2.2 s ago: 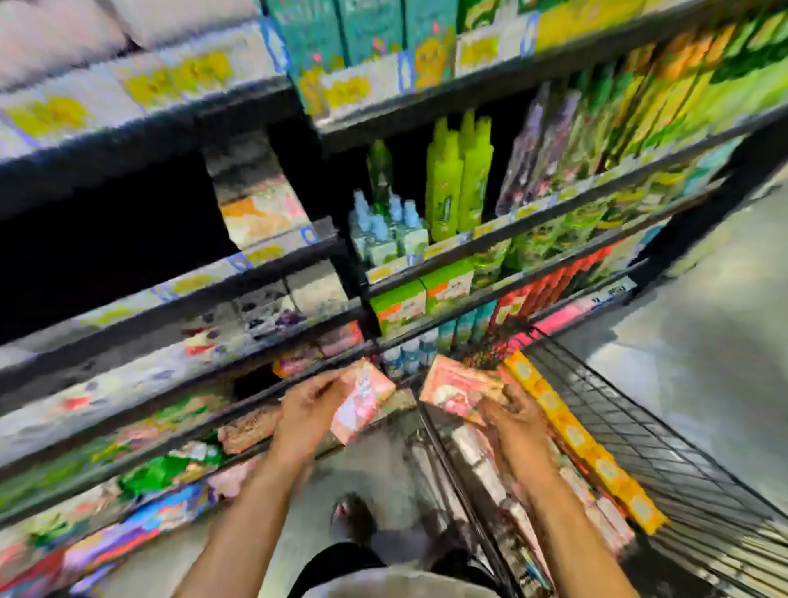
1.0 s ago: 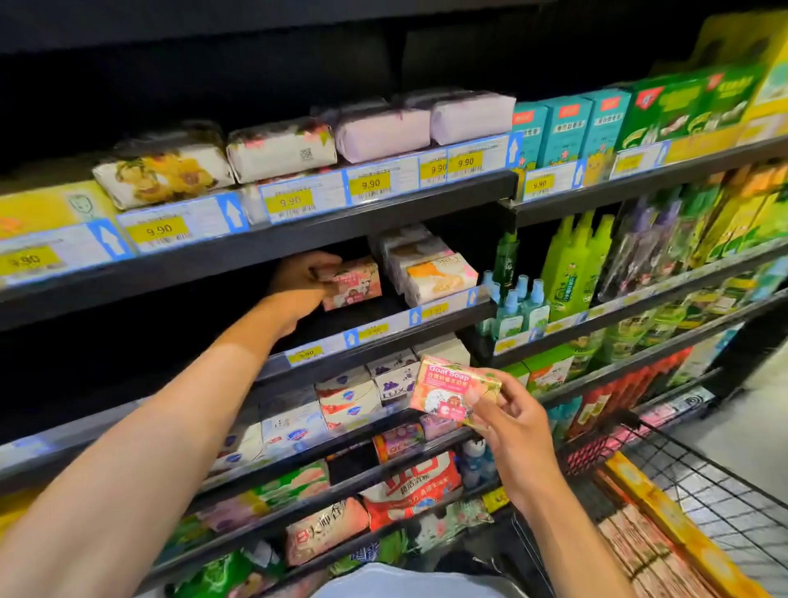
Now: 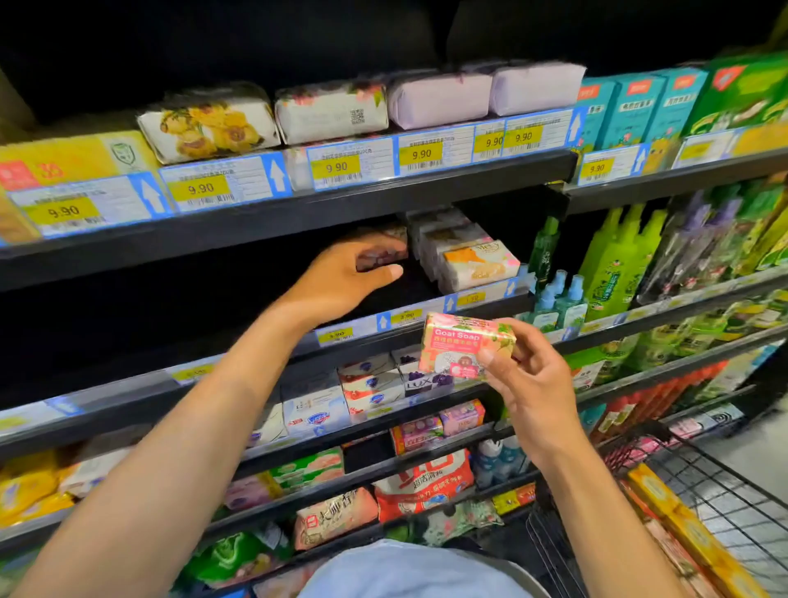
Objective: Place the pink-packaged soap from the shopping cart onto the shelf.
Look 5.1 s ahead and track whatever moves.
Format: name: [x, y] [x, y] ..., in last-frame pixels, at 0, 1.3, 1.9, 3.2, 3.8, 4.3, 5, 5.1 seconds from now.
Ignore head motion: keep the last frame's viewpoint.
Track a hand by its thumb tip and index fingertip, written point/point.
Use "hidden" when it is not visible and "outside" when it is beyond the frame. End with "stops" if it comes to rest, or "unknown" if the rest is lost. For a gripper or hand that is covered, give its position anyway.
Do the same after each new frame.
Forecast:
pink Goat Soap bar: [465, 349] [388, 258] [390, 254] hidden hidden hidden hidden [394, 249]
pink Goat Soap bar: hidden hidden hidden [636, 572] [636, 572] [637, 570] [634, 440] [612, 415]
pink Goat Soap bar: hidden hidden hidden outside outside outside [720, 497] [692, 471]
left hand: [398, 269]/[406, 248] [375, 259]/[373, 236] [381, 266]/[377, 231] [690, 564]/[698, 539] [612, 569]/[636, 566] [612, 566]/[633, 555] [620, 444]/[615, 414] [609, 411]/[586, 394]
right hand: [481, 354]/[490, 327] [423, 360]/[427, 324] [422, 363]/[427, 325] outside outside outside [727, 510]/[736, 501] [705, 484]/[707, 470]

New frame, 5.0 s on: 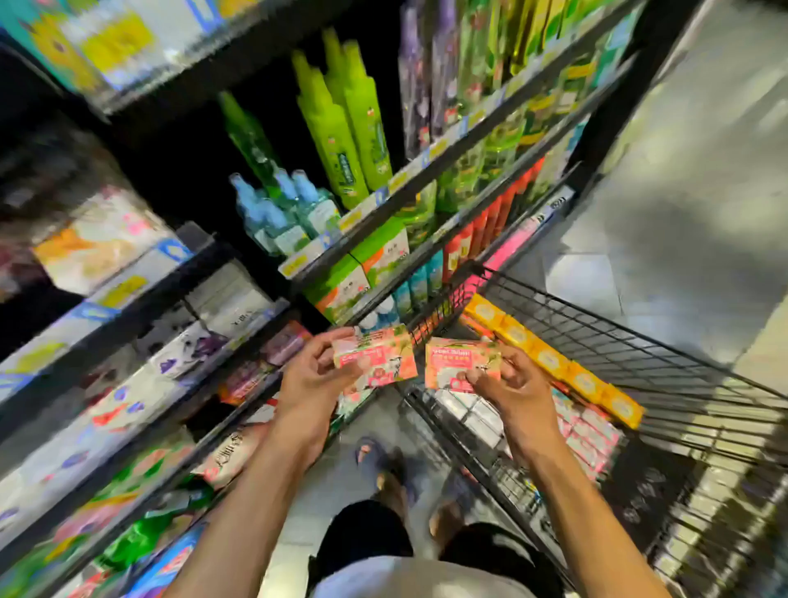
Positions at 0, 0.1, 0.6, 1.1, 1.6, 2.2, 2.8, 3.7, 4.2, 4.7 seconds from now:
pink Goat Soap bar: [374, 358] [321, 366] outside outside outside outside stops
pink Goat Soap bar: [463, 365] [433, 359] [220, 365] [130, 361] [147, 360] [90, 349] [7, 310] [30, 295] [8, 305] [8, 305]
left hand: [365, 365]/[357, 336] [315, 366]/[301, 347] outside outside outside outside outside outside [263, 379]/[264, 334] [434, 367]/[434, 342]
right hand: [462, 380]/[480, 358] [438, 372]/[447, 350] [211, 389]/[242, 332] [136, 375]/[140, 329] [141, 382]/[163, 325] [80, 365]/[103, 300] [111, 372]/[92, 331] [158, 376]/[103, 330] [377, 381]/[373, 337] [502, 421]/[511, 394]

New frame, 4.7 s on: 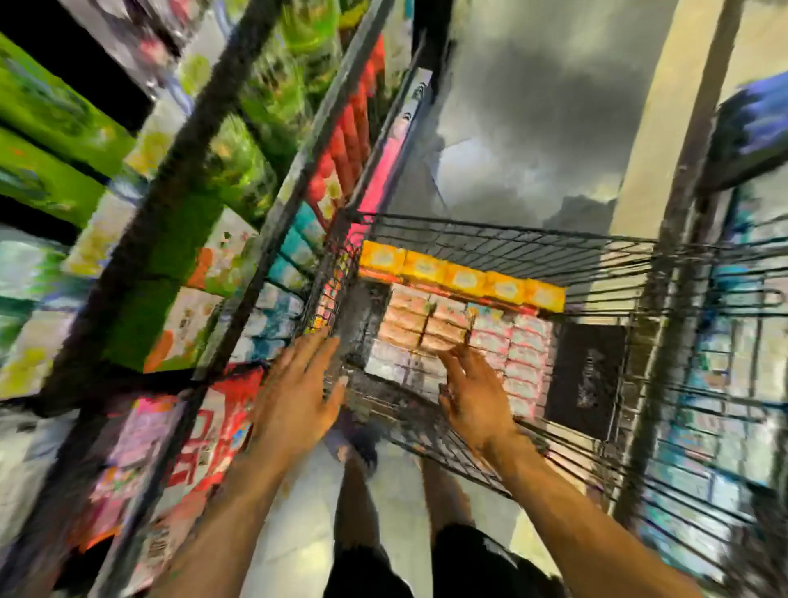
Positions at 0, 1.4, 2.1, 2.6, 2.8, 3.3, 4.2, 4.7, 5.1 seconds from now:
pink Goat Soap bar: [438, 345] [317, 426] hidden hidden outside outside outside stops
left hand: [341, 380]/[332, 344] [217, 538]/[185, 480] outside outside outside outside [181, 590]/[158, 517] [402, 392]/[401, 350] [399, 347]/[404, 324]
right hand: [444, 390]/[442, 354] [337, 440]/[317, 403] unknown

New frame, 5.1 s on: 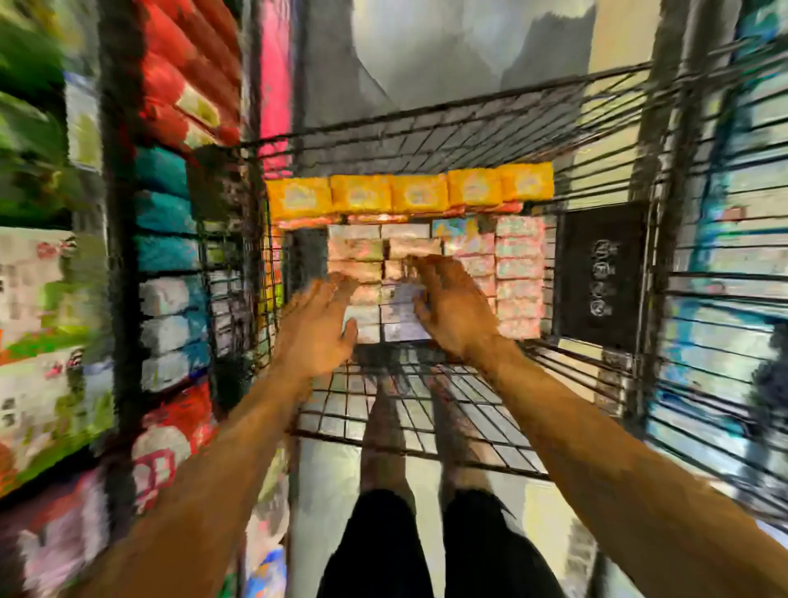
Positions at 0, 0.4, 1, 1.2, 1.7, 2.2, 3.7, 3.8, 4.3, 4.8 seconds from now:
pink Goat Soap bar: [361, 293] [362, 298] [330, 339] [296, 419] outside hidden hidden hidden hidden hidden
pink Goat Soap bar: [405, 269] [404, 271] [434, 311] [438, 382] outside hidden hidden hidden hidden hidden
left hand: [351, 322]/[351, 285] [342, 318]/[352, 287] [338, 358]/[328, 325] [304, 429]/[278, 394] outside unknown
right hand: [421, 302]/[422, 267] [420, 296]/[415, 265] [426, 332]/[442, 298] [437, 398]/[446, 342] outside unknown

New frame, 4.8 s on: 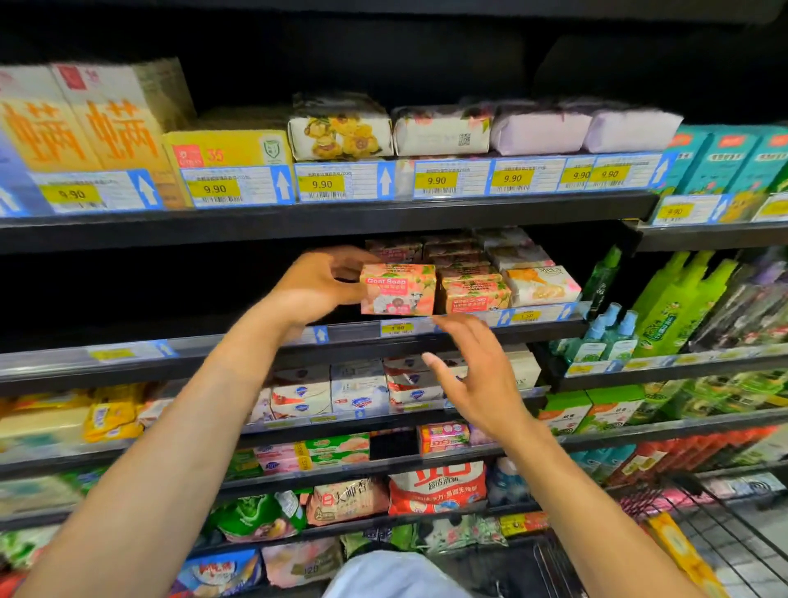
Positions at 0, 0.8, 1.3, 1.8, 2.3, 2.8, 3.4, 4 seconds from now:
pink Goat Soap bar: [398, 290] [398, 270] stops
left hand: [376, 295]/[380, 265] [375, 275]/[379, 254] [378, 274]/[382, 243] [522, 409]/[533, 378] outside/[721, 579] outside/[707, 591] outside outside
right hand: [428, 352]/[434, 320] [433, 368]/[433, 336] [434, 373]/[433, 338] [571, 481]/[584, 435] outside outside outside outside

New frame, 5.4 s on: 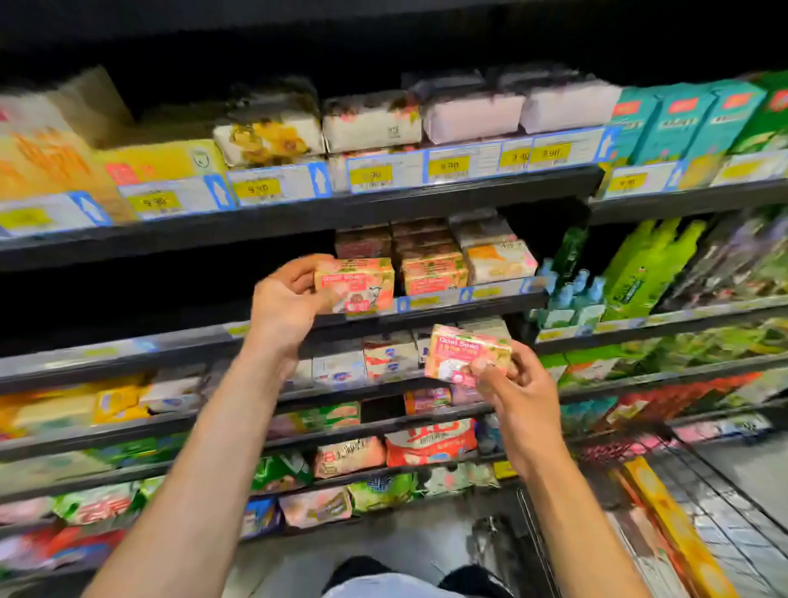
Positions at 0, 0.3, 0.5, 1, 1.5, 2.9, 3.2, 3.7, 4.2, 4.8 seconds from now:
pink Goat Soap bar: [355, 286] [359, 272] [360, 272] [365, 265] [360, 259] [360, 259] [360, 259] hidden hidden hidden
pink Goat Soap bar: [468, 358] [450, 352] [446, 343] [425, 331] [385, 312] [367, 277] [367, 271] hidden hidden hidden
left hand: [346, 295]/[336, 266] [346, 276]/[339, 255] [345, 276]/[342, 252] [350, 271]/[341, 247] [369, 318]/[372, 282] [358, 280]/[356, 255] [373, 306]/[380, 283] [573, 451]/[588, 430] [666, 467]/[664, 445] [636, 461]/[641, 427]
right hand: [474, 367]/[484, 349] [457, 358]/[468, 342] [451, 347]/[462, 333] [432, 337]/[445, 318] [396, 317]/[413, 290] [394, 357]/[394, 318] [431, 384]/[439, 344] [624, 527]/[647, 503] [679, 554]/[692, 543] [642, 542]/[650, 531]

